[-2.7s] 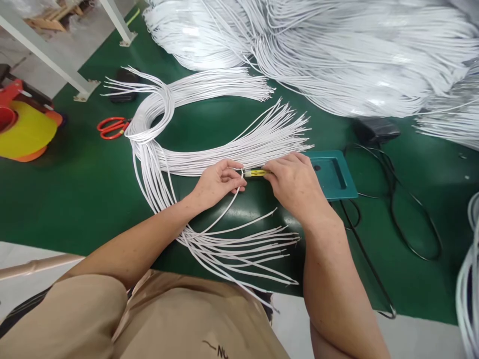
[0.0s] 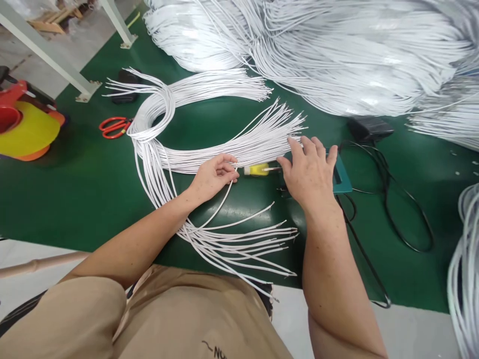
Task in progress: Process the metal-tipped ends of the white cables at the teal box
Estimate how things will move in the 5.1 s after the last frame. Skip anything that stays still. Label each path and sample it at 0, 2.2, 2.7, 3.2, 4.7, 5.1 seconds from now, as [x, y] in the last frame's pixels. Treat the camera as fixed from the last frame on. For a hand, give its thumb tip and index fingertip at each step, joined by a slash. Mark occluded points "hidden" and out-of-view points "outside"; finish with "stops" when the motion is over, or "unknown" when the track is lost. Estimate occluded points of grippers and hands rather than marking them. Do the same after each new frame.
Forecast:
teal box: [339, 175] hidden hidden [321, 171] [314, 176] [314, 177]
bunch of white cables: [183, 227] hidden [106, 72] [147, 85] [166, 102] [166, 102]
bunch of white cables: [202, 86] [202, 86] [202, 86] [202, 86] [196, 106] outside

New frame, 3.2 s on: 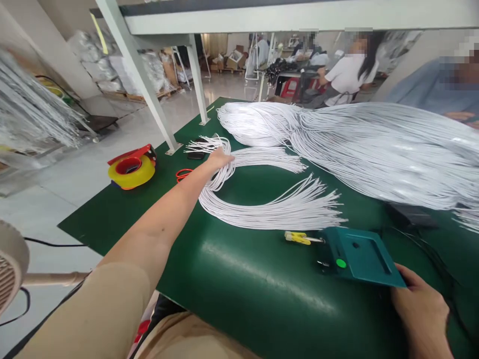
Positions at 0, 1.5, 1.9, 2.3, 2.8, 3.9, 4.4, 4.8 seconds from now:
bunch of white cables: [220, 160] [233, 175] stops
bunch of white cables: [258, 157] [259, 187] [297, 165] [274, 261] [262, 252] [263, 239] stops
left hand: [234, 158]/[228, 151] [280, 195]/[268, 191] [335, 179]/[326, 171] [306, 253]/[303, 249] [282, 236]/[279, 238] [286, 241]/[275, 234] [287, 241]/[275, 235] [288, 240]/[273, 230]
right hand: [384, 268]/[381, 265] [389, 274]/[375, 267] [390, 274]/[375, 267] [439, 285]/[418, 272] [295, 226]/[296, 232] [292, 229]/[293, 238] [292, 228]/[288, 231] [288, 229]/[287, 234]

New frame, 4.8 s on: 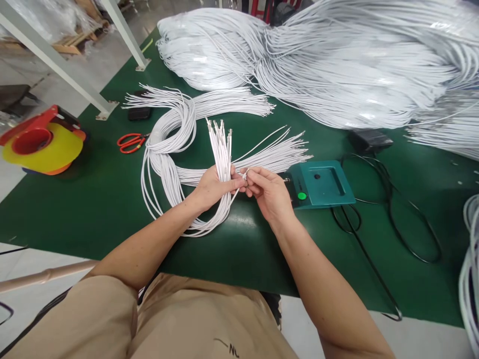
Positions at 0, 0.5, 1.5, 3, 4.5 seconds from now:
single white cable: [236, 196] [239, 204] [238, 210] [233, 217] [234, 246]
left hand: [249, 182]/[235, 177] [253, 190]/[238, 183] [247, 186]/[248, 171] [247, 190]/[246, 175] [246, 178]/[238, 176]
right hand: [247, 171]/[246, 177] [249, 165]/[249, 183] [253, 178]/[250, 182] [237, 207]/[238, 208] [234, 202]/[230, 204]

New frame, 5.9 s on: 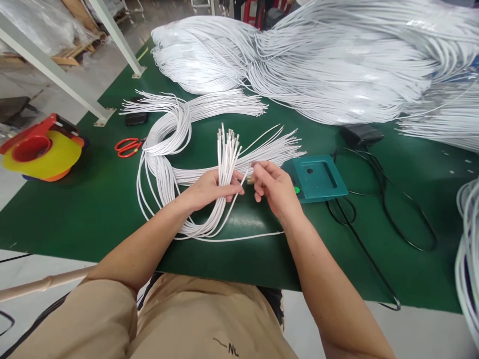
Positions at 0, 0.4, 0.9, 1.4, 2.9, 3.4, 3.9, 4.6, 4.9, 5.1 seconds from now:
single white cable: [233, 204] [235, 209] [234, 211] [234, 209] [238, 215] [238, 214] [239, 214] [236, 214] [228, 229] [235, 251]
left hand: [242, 188]/[243, 182] [249, 188]/[242, 183] [252, 190]/[240, 185] [248, 186]/[241, 179] [249, 187]/[246, 179] [250, 187]/[248, 175] [248, 187]/[244, 174] [245, 186]/[242, 173] [243, 182]/[239, 179] [242, 182]/[240, 173]
right hand: [253, 165]/[252, 167] [248, 173]/[247, 176] [254, 167]/[250, 179] [252, 171]/[252, 184] [255, 169]/[251, 174] [255, 176]/[251, 180] [271, 175]/[266, 178] [279, 166]/[281, 155] [221, 217]/[227, 218] [227, 219]/[235, 230]

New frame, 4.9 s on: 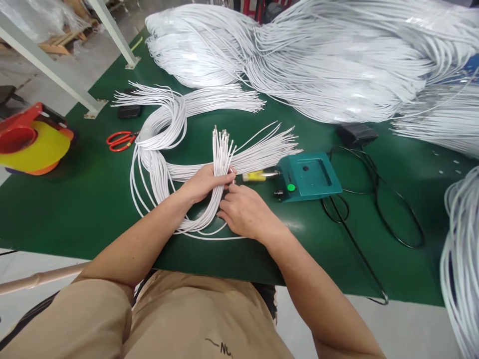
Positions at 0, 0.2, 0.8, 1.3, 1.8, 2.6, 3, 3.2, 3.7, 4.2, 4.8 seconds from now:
single white cable: [222, 225] [230, 247] stops
single white cable: hidden hidden [234, 209] [234, 210] [233, 210] [236, 209] [236, 210] [237, 209] [232, 212] [232, 238] [232, 238]
single white cable: hidden hidden hidden hidden hidden hidden hidden hidden hidden [224, 202] [228, 191]
left hand: [238, 178]/[235, 175] [237, 177]/[236, 169] [243, 180]/[233, 177] [244, 182]/[232, 180] [244, 183]/[233, 178] [243, 181]/[240, 169] [243, 184]/[241, 172] [244, 185]/[242, 173] [240, 181]/[238, 169] [237, 188]/[239, 176] [240, 184]/[232, 182]
right hand: [215, 213]/[222, 214] [222, 215]/[230, 226] [239, 170]/[242, 174] [243, 170]/[252, 181] [245, 165]/[250, 182] [263, 176]/[259, 178] [270, 174]/[263, 178] [267, 172]/[261, 172] [262, 168]/[259, 162] [232, 189]/[235, 203] [241, 165]/[240, 172]

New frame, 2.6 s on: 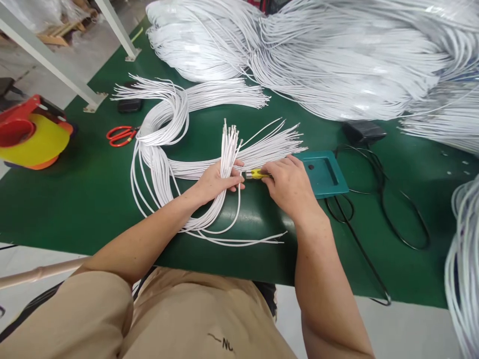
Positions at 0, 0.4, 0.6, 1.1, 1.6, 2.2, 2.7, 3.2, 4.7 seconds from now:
single white cable: [239, 207] [239, 208] [240, 208] [234, 210] [235, 237] stops
single white cable: hidden hidden hidden hidden [228, 201] [232, 190] [232, 192] [231, 201] [231, 202]
left hand: [247, 180]/[244, 167] [247, 182]/[245, 170] [248, 183]/[245, 171] [244, 180]/[241, 166] [242, 187]/[243, 175] [244, 182]/[236, 180] [245, 181]/[235, 179] [247, 185]/[239, 181] [242, 180]/[246, 161]
right hand: [267, 175]/[263, 176] [275, 172]/[267, 177] [271, 171]/[266, 170] [267, 166]/[264, 160] [237, 188]/[239, 202] [246, 163]/[244, 170] [247, 166]/[249, 174] [252, 155]/[245, 175] [243, 167]/[242, 172]

